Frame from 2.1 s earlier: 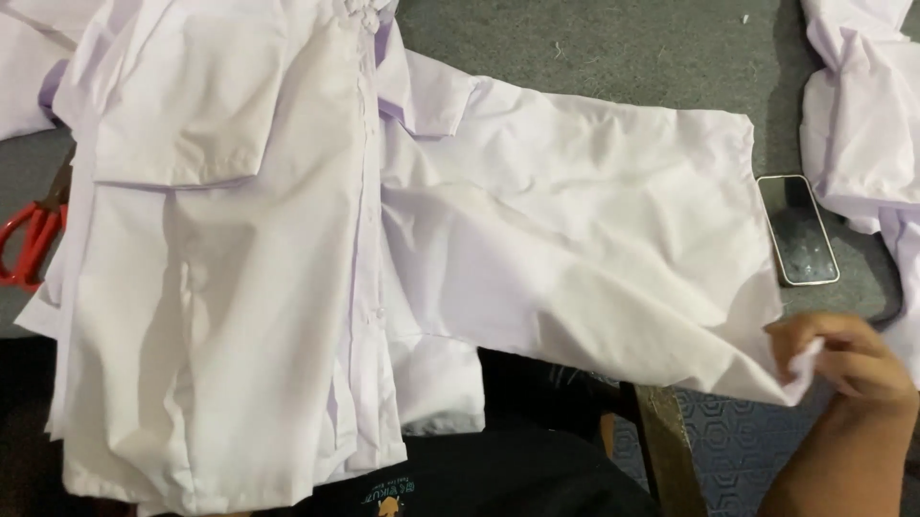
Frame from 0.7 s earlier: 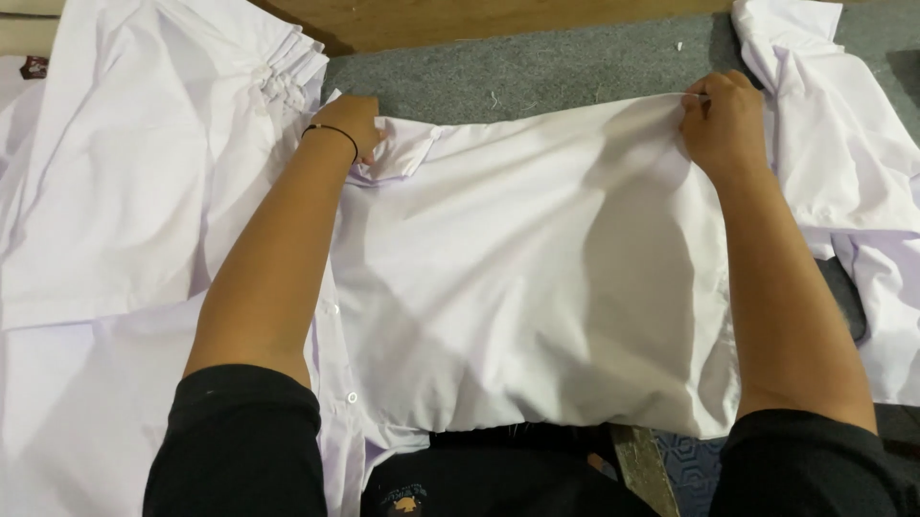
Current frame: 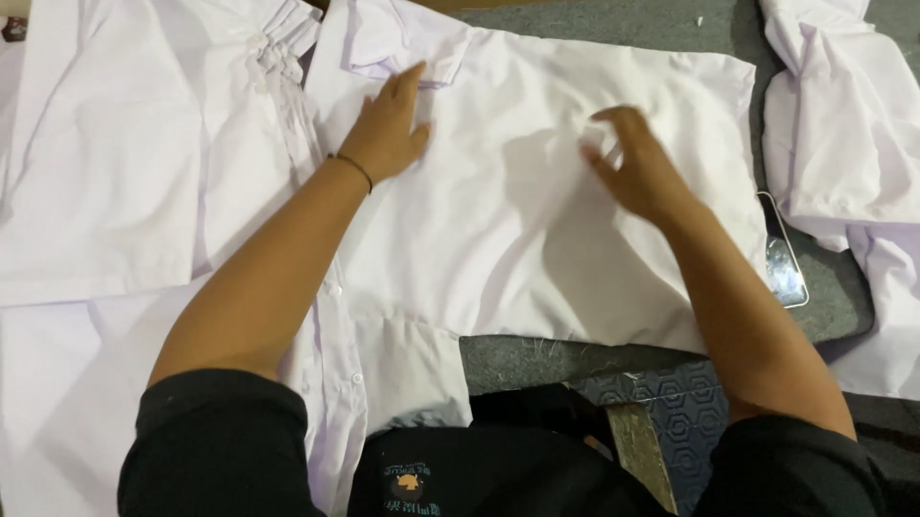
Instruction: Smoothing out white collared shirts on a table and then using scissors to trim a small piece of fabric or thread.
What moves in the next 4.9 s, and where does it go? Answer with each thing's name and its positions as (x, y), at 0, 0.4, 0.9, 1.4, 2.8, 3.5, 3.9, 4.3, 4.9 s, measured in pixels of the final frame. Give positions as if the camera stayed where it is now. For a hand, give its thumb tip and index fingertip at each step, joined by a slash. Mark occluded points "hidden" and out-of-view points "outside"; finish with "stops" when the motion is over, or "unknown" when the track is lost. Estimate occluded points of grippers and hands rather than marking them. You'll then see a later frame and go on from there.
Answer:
white collared shirt: (525, 194) (525, 194) (525, 194) (525, 194) (571, 148) (428, 114) (451, 250) (450, 262) (437, 295)
left hand: (429, 123)/(422, 63) (378, 274)/(382, 244) (376, 289)/(388, 264) (352, 259)/(348, 217) (307, 118)/(327, 106) unknown
right hand: (588, 150)/(593, 121) (497, 318)/(489, 267) (415, 332)/(404, 321) (452, 379)/(465, 381) (799, 250)/(777, 243) (742, 225)/(735, 206) (691, 353)/(649, 341) (666, 377)/(647, 353) (403, 436)/(404, 419)

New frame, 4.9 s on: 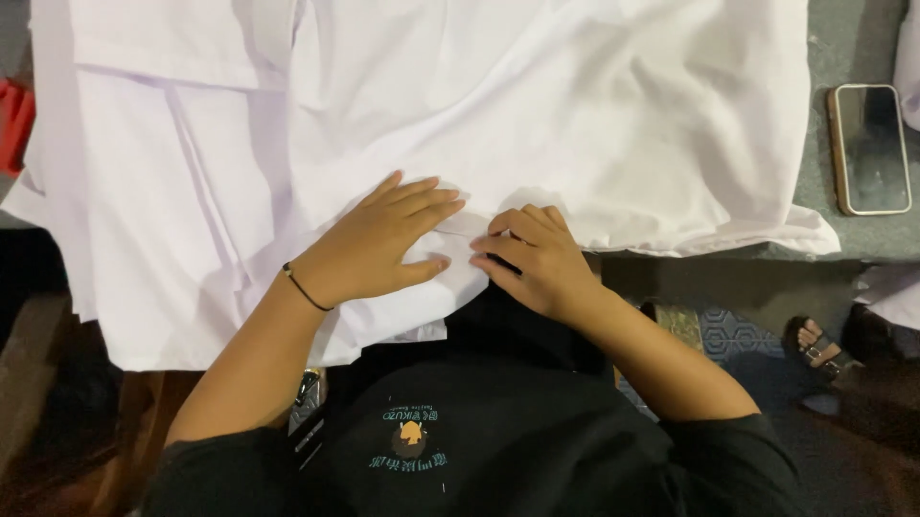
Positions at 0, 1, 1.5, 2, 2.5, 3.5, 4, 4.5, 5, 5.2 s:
white collared shirt: (532, 115) (532, 115) (542, 117) (543, 99) stops
left hand: (446, 265)/(460, 209) (489, 244)/(502, 205) (555, 237)/(552, 234) (578, 185)/(567, 170) (625, 205)/(617, 211) (575, 43)/outside (562, 25)/outside (552, 24)/outside (549, 27)/outside (550, 28)/outside
right hand: (475, 260)/(479, 243) (613, 250)/(619, 228) (602, 258)/(609, 255) (627, 197)/(632, 201) (657, 168)/(648, 183) (683, 85)/(663, 92) outside outside outside outside

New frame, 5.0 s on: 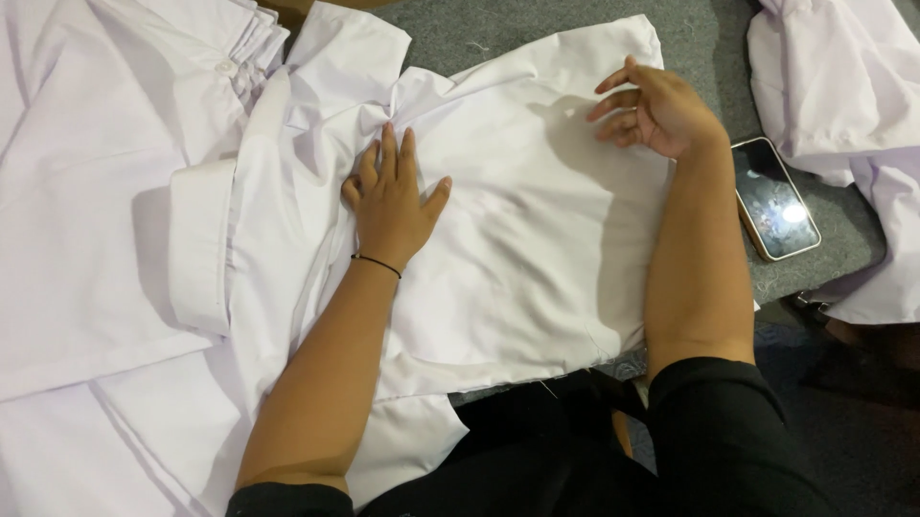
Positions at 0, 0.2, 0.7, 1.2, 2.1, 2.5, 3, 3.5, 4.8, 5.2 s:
white collared shirt: (460, 230) (460, 230) (460, 230) (460, 230) (460, 230) (460, 230) (468, 228) (459, 237) (431, 258) (435, 282)
left hand: (445, 181)/(407, 134) (446, 182)/(409, 135) (446, 179)/(409, 134) (444, 181)/(407, 132) (445, 186)/(408, 138) (444, 185)/(407, 136) (444, 187)/(414, 138) (448, 205)/(434, 161) (82, 305)/(6, 282) (262, 382)/(251, 341)
right hand: (632, 55)/(607, 91) (660, 60)/(647, 80) (539, 180)/(513, 194) (575, 48)/(563, 61) outside (489, 11)/(488, 21) (379, 19)/(389, 20) (413, 53)/(416, 22) (671, 172)/(687, 153) (668, 323)/(666, 273)

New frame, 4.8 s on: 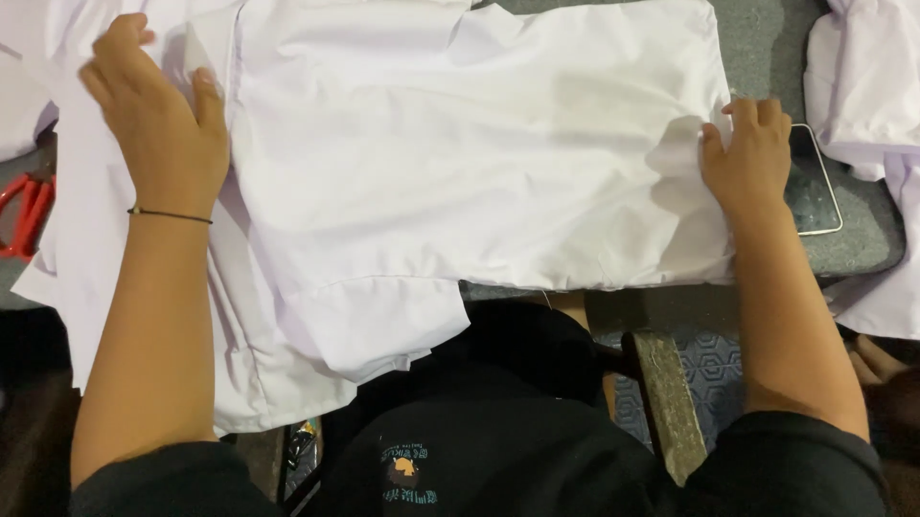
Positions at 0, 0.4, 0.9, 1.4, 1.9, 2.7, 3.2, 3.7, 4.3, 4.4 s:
white collared shirt: (474, 158) (479, 157) (483, 166) (482, 175) (482, 187) (477, 183) (489, 147) (482, 165) stops
left hand: (199, 83)/(157, 34) (317, 203)/(317, 164) (309, 257)/(253, 205) (300, 281)/(305, 243) (281, 335)/(314, 306) (252, 255)/(294, 257) (232, 214)/(247, 202) (256, 260)/(290, 246) (261, 251)/(314, 248) (254, 256)/(309, 242)
right hand: (708, 130)/(726, 115) (676, 256)/(684, 213) (748, 237)/(775, 222) (772, 280)/(793, 261) (760, 310)/(747, 284) (770, 304)/(734, 281) (823, 246)/(826, 241) (774, 300)/(759, 282) (766, 276)/(762, 273) (767, 269)/(759, 268)

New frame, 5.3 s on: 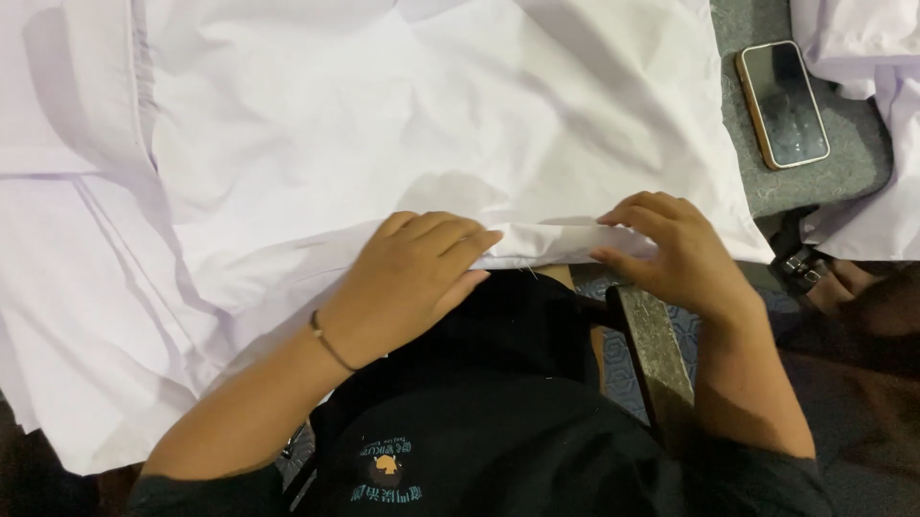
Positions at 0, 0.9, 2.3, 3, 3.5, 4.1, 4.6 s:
white collared shirt: (431, 136) (428, 132) (420, 131) (422, 129) (425, 133) (414, 136) (413, 132)
left hand: (477, 273)/(491, 237) (513, 206)/(509, 219) (524, 231)/(516, 234) (511, 199)/(508, 212) (521, 232)/(518, 227) (517, 259)/(515, 256) (514, 263)/(511, 259)
right hand: (605, 254)/(608, 227) (635, 177)/(641, 182) (558, 229)/(556, 228) (545, 234)/(549, 228) (545, 230)/(546, 228) (561, 200)/(563, 185) (662, 146)/(665, 142)

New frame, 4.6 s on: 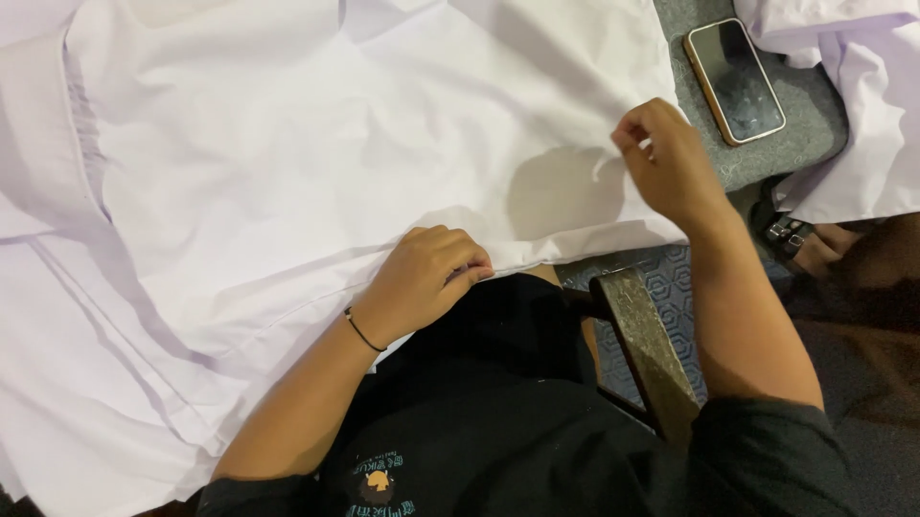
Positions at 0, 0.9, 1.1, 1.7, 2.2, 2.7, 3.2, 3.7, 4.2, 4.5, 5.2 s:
white collared shirt: (381, 151) (383, 148) (384, 149) (378, 148) (374, 155) (368, 154) (368, 154) (368, 154) (368, 154) (368, 154) (376, 176)
red-handled scissors: hidden hidden hidden hidden (806, 18) (806, 18) (806, 18) (801, 16) (710, 86) (623, 161) (595, 191)
left hand: (489, 272)/(486, 268) (485, 267)/(483, 273) (489, 268)/(487, 271) (492, 271)/(491, 266) (496, 272)/(495, 267) (529, 259)/(527, 257) (774, 128)/(765, 114) (876, 3)/(820, 31) (712, 125)/(716, 97) (532, 281)/(553, 244) (524, 277)/(523, 264)
right hand: (621, 139)/(624, 135) (725, 112)/(737, 129) (598, 157)/(594, 140) (505, 191)/(513, 193) (522, 210)/(529, 213) (567, 202)/(567, 198) (810, 62)/(820, 38) (808, 50)/(823, 12) (709, 115)/(731, 72) (613, 196)/(632, 174) (580, 222)/(613, 207)

